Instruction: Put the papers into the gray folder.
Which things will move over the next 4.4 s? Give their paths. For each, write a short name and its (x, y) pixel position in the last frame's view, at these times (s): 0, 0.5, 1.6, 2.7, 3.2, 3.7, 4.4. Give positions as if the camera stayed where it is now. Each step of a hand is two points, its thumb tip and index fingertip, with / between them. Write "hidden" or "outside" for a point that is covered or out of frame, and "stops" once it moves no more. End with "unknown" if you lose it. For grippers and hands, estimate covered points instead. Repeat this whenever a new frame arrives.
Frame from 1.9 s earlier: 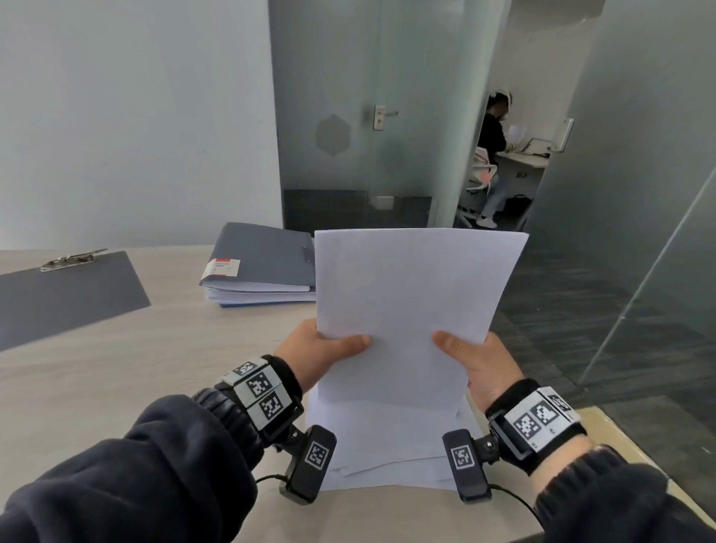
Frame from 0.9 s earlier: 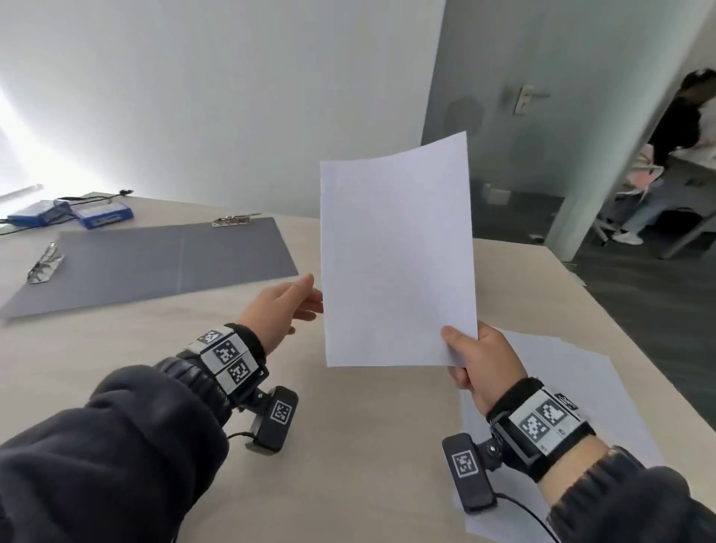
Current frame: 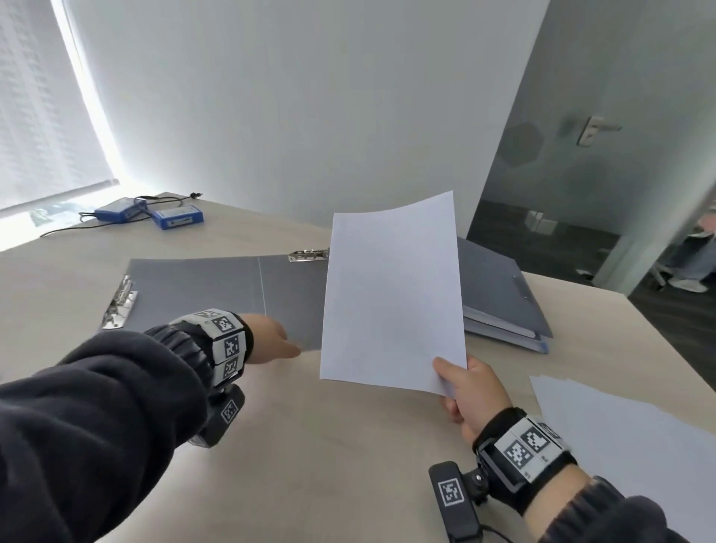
stack of white papers: (393, 298) (409, 313) (255, 422) (211, 451) stops
gray folder with metal clips: (257, 300) (292, 378) (349, 383) stops
left hand: (298, 346)/(280, 353) (264, 406)/(276, 378) (137, 398)/(149, 401) (117, 406)/(132, 388) (131, 435)/(135, 410) (144, 457)/(145, 408) (143, 474)/(148, 408)
right hand: (436, 361)/(431, 362) (456, 377)/(449, 378) (351, 414)/(335, 408) (313, 421)/(298, 415) stops

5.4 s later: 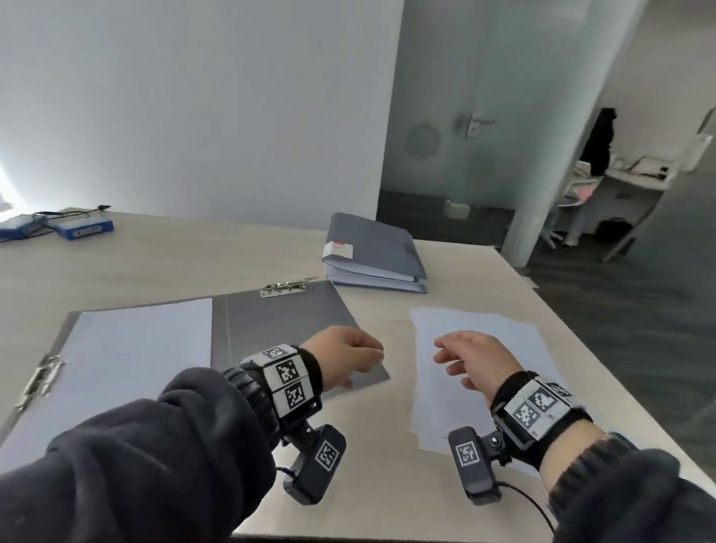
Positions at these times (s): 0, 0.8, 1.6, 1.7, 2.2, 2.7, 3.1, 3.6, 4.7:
stack of white papers: (475, 386) (506, 392) (671, 443) (673, 418) (656, 307) (632, 342) (646, 356) (610, 352) (344, 289)
left hand: (378, 352)/(382, 352) (471, 360)/(449, 355) (587, 406)/(571, 391) (589, 392)/(549, 362) (560, 321)/(563, 305) (568, 340)/(562, 314) (579, 354)/(577, 332) (540, 347)/(547, 342) (256, 344)/(280, 311)
right hand: (443, 340)/(435, 345) (582, 389)/(578, 390) outside outside (687, 371)/(682, 358) (667, 381)/(665, 366) (686, 393)/(685, 377) (651, 395)/(640, 390) (379, 313)/(367, 311)

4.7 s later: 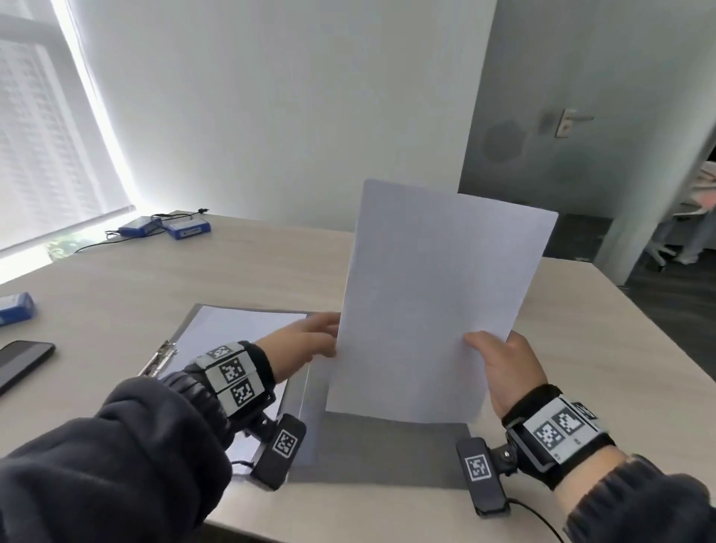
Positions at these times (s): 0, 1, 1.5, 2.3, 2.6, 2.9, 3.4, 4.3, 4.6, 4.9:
stack of white papers: (431, 308) (387, 402) (380, 398) (382, 394) (380, 395) (383, 396) (375, 397) (376, 405) (370, 394) (373, 391)
left hand: (340, 359)/(361, 324) (319, 367)/(329, 367) (316, 368)/(325, 365) (321, 358)/(319, 353) (330, 342)/(323, 323) (364, 363)/(367, 329) (364, 370)/(367, 333) (363, 368)/(362, 334) (360, 355)/(357, 324) (368, 374)/(359, 352)
right hand: (465, 336)/(453, 333) (450, 386)/(443, 379) (442, 374)/(438, 372) (437, 364)/(433, 356) (435, 348)/(432, 341) (409, 335)/(405, 333) (398, 298)/(399, 280) (364, 329)/(351, 305) (387, 320)/(380, 306) (433, 345)/(428, 336)

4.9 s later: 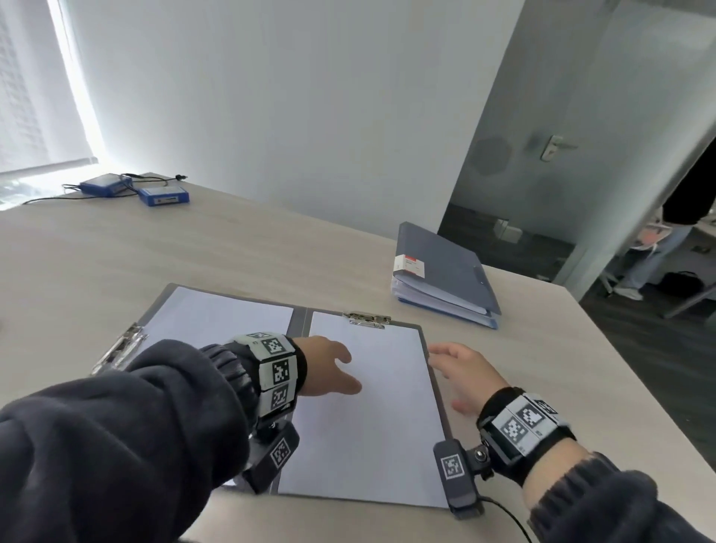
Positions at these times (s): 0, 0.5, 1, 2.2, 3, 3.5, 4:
stack of white papers: (364, 403) (364, 403) (382, 359) hidden hidden hidden hidden
gray folder with metal clips: (300, 330) (300, 330) (296, 328) (451, 327) (469, 272) (444, 264) (449, 271)
stack of filled gray and blue folders: (443, 274) (443, 274) (443, 274) (443, 274) (443, 274) (443, 274) (457, 302)
left hand: (362, 384)/(350, 358) (362, 405)/(346, 387) (329, 363)/(332, 360) (371, 345)/(366, 330) (423, 268)/(413, 262) (413, 260)/(397, 256) (439, 272)/(426, 282)
right hand: (430, 359)/(423, 349) (443, 372)/(437, 379) (439, 381)/(431, 344) (528, 336)/(504, 349) (516, 318)/(510, 316) (488, 290)/(486, 296) (482, 299)/(488, 298)

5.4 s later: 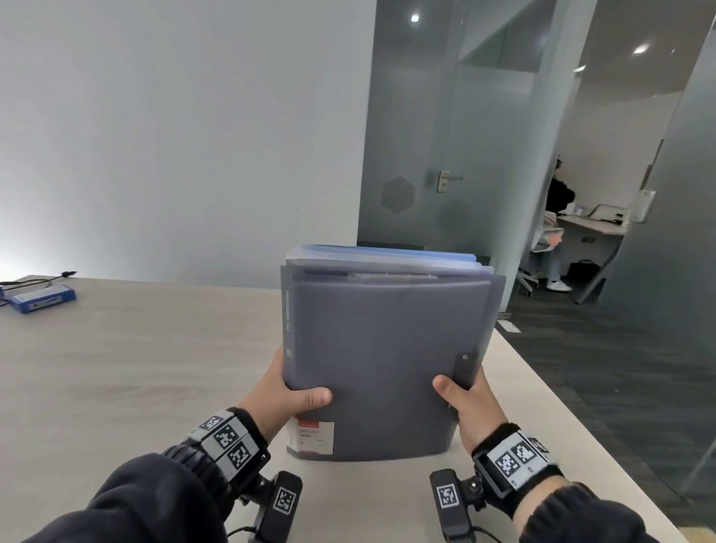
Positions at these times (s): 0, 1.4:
gray folder with metal clips: (383, 367) (452, 337)
stack of filled gray and blue folders: (386, 260) (450, 384)
left hand: (336, 397)/(316, 342) (428, 341)/(409, 355)
right hand: (426, 381)/(437, 345) (505, 368)/(505, 359)

